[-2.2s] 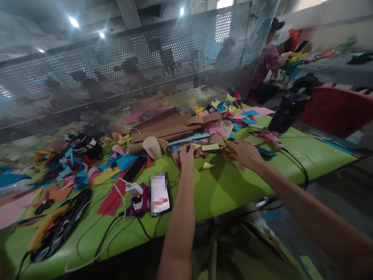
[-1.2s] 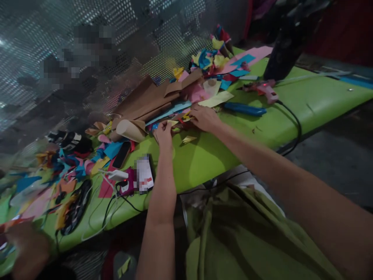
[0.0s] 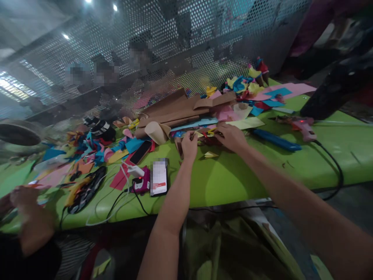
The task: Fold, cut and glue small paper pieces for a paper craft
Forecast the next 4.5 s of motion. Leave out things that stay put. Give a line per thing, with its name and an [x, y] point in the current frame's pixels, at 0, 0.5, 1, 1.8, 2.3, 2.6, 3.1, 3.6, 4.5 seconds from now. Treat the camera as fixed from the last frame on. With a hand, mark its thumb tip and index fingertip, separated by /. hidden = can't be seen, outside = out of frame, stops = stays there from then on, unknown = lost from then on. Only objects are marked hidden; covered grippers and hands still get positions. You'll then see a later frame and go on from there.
small yellow folded paper piece: [198, 135] [197, 135] [196, 135] [207, 137] [209, 134] [209, 134] [202, 132] [202, 139] [201, 141]
left hand: [196, 135]/[197, 134] [194, 135]/[195, 135] [193, 135]/[194, 134] [212, 137]/[206, 137] [208, 137]/[209, 140] [207, 137]/[208, 140] [200, 129]/[199, 135] [207, 141]/[203, 141] [205, 144]/[202, 143]
right hand: [215, 135]/[214, 135] [217, 133]/[214, 134] [221, 128]/[218, 129] [212, 135]/[212, 137] [211, 137]/[214, 140] [209, 137]/[214, 141] [238, 112]/[240, 117] [250, 114]/[251, 115] [241, 133]/[238, 134]

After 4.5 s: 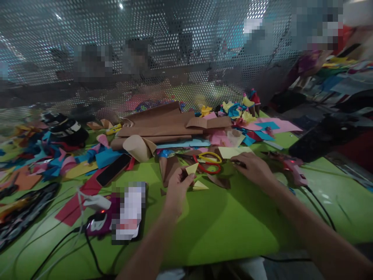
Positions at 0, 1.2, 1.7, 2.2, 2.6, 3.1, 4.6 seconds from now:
small yellow folded paper piece: [192, 169] [195, 170] [194, 170] [195, 169] [192, 173] [184, 171] [186, 170]
pink hot glue gun: [292, 168] [291, 165] [280, 161] [263, 154] [257, 149] [229, 158] [221, 166]
left hand: [196, 174]/[193, 171] [200, 175]/[195, 173] [200, 174]/[197, 174] [195, 173]/[191, 167] [199, 174]/[195, 173] [194, 171]/[191, 174] [191, 168]/[185, 176]
right hand: [234, 163]/[230, 163] [290, 170]/[300, 173] unknown

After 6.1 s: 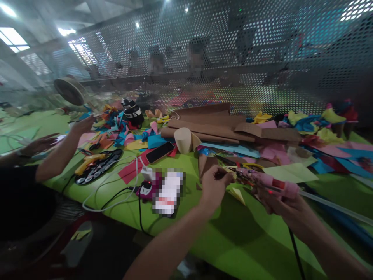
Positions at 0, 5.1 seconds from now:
pink hot glue gun: [272, 186] [292, 181]
right hand: [257, 191]/[263, 207] [272, 184]/[265, 193]

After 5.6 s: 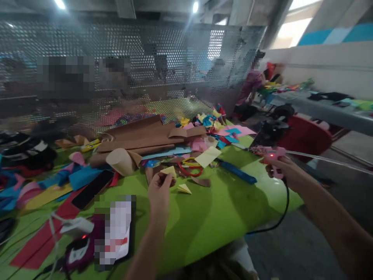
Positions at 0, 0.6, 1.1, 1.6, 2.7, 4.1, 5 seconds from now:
small yellow folded paper piece: [169, 171] [166, 171] [167, 172] [165, 173] [177, 176] [172, 175] [179, 177]
small yellow folded paper triangle: [184, 188] [184, 188] [184, 188] hidden hidden [187, 169] [183, 176]
pink hot glue gun: [272, 155] hidden hidden [255, 166] stops
left hand: [174, 173]/[169, 177] [170, 172]/[166, 177] [169, 172]/[167, 178] [168, 172]/[165, 179] [181, 176]/[177, 180] [177, 175]/[173, 180] [182, 179]/[181, 178]

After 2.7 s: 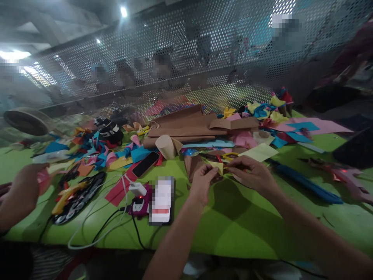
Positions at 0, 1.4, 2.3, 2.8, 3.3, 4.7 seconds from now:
small yellow folded paper triangle: hidden [231, 161] [225, 167] stops
right hand: [229, 169]/[228, 168] [234, 163]/[237, 162] [224, 169]/[228, 171] stops

